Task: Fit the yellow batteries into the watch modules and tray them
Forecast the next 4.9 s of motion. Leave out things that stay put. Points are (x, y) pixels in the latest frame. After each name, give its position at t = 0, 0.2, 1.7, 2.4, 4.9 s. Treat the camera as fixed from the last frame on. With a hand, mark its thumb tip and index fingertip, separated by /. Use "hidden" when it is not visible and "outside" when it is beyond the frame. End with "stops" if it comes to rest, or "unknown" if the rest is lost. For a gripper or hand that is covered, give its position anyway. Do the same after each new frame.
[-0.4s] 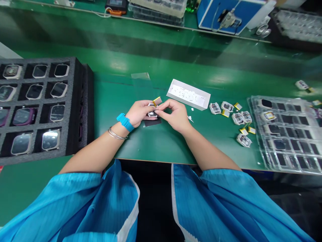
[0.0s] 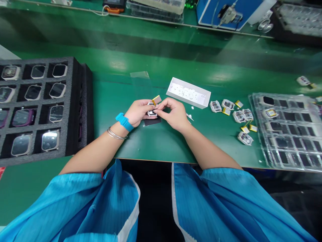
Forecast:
left hand: (157, 107)/(156, 108) (156, 107)/(156, 107) (160, 113)/(161, 105) (158, 107)/(159, 99) unknown
right hand: (154, 111)/(159, 111) (155, 109)/(161, 109) (159, 104)/(159, 104) (156, 109)/(155, 102) (274, 67)/(269, 63)

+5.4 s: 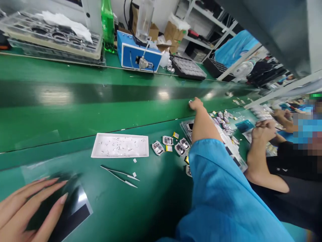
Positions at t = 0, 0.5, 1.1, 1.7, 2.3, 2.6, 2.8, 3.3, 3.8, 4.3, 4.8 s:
white watch module with yellow battery: (191, 102) (177, 96) hidden outside outside outside hidden outside outside outside outside
right hand: (186, 100)/(188, 98) (173, 99)/(175, 95) (59, 220)/(59, 206) (66, 229)/(67, 225) (76, 214)/(72, 216) (90, 197)/(86, 204) (124, 152)/(122, 156) (82, 205)/(81, 202) (85, 200)/(85, 206) (75, 208)/(78, 200) (67, 229)/(68, 212)

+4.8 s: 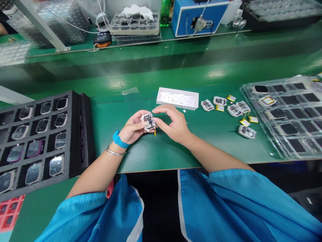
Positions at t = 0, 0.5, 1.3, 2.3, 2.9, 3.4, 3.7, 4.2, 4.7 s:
white watch module with yellow battery: (148, 122) (143, 116) (151, 124) (131, 115) (135, 119) (135, 119) (137, 120) (142, 124) (142, 122)
left hand: (148, 123)/(149, 115) (143, 117)/(143, 110) (151, 124)/(152, 117) (133, 110)/(132, 110) (138, 114)/(136, 113) (138, 115)/(136, 113) (140, 115)/(137, 113) (145, 119)/(143, 116) (146, 118)/(143, 115)
right hand: (153, 119)/(153, 113) (152, 124)/(152, 117) (152, 118)/(151, 113) (146, 123)/(144, 124) (147, 122)/(145, 124) (146, 122)/(146, 125) (147, 115)/(149, 117) (141, 127)/(147, 120) (144, 122)/(145, 119)

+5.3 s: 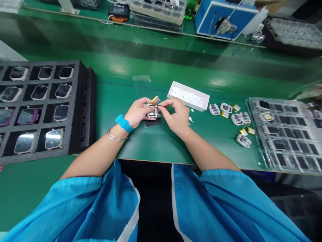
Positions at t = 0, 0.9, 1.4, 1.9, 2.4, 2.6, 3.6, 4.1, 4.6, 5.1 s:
left hand: (156, 109)/(154, 105) (156, 109)/(154, 106) (158, 110)/(155, 105) (158, 113)/(158, 106) (157, 111)/(157, 107) (154, 110)/(158, 105) (168, 111)/(165, 107) (166, 113)/(163, 112) stops
right hand: (160, 107)/(161, 108) (155, 113)/(157, 112) (157, 112)/(157, 108) (158, 103)/(161, 105) (157, 107)/(156, 108) (157, 109)/(154, 112) (153, 116)/(151, 102) (149, 118)/(147, 104) stops

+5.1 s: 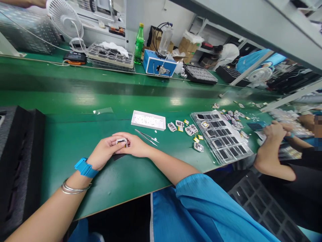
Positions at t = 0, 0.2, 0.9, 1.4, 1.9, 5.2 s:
white watch module with yellow battery: (121, 142) (121, 142) (105, 131) (106, 129) (108, 130) hidden
white watch module with yellow battery: (216, 106) (216, 106) (216, 106) (216, 106) (216, 106) (177, 110)
left hand: (129, 143)/(129, 142) (129, 143)/(129, 141) (107, 128)/(107, 124) (112, 130)/(107, 121) (117, 134)/(106, 125) unknown
right hand: (113, 154)/(111, 136) (114, 155)/(111, 136) (114, 149)/(114, 130) (114, 149)/(114, 131) (114, 149)/(113, 132) (147, 113)/(149, 102)

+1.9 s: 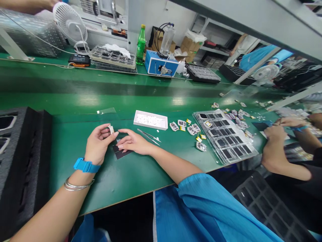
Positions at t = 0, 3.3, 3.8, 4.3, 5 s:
white watch module with yellow battery: (215, 105) (177, 109) (150, 135) (142, 136) (134, 136)
right hand: (117, 149)/(116, 132) (149, 113)/(150, 103) (122, 139)/(121, 136) (121, 138)/(120, 138) (126, 138)/(123, 140)

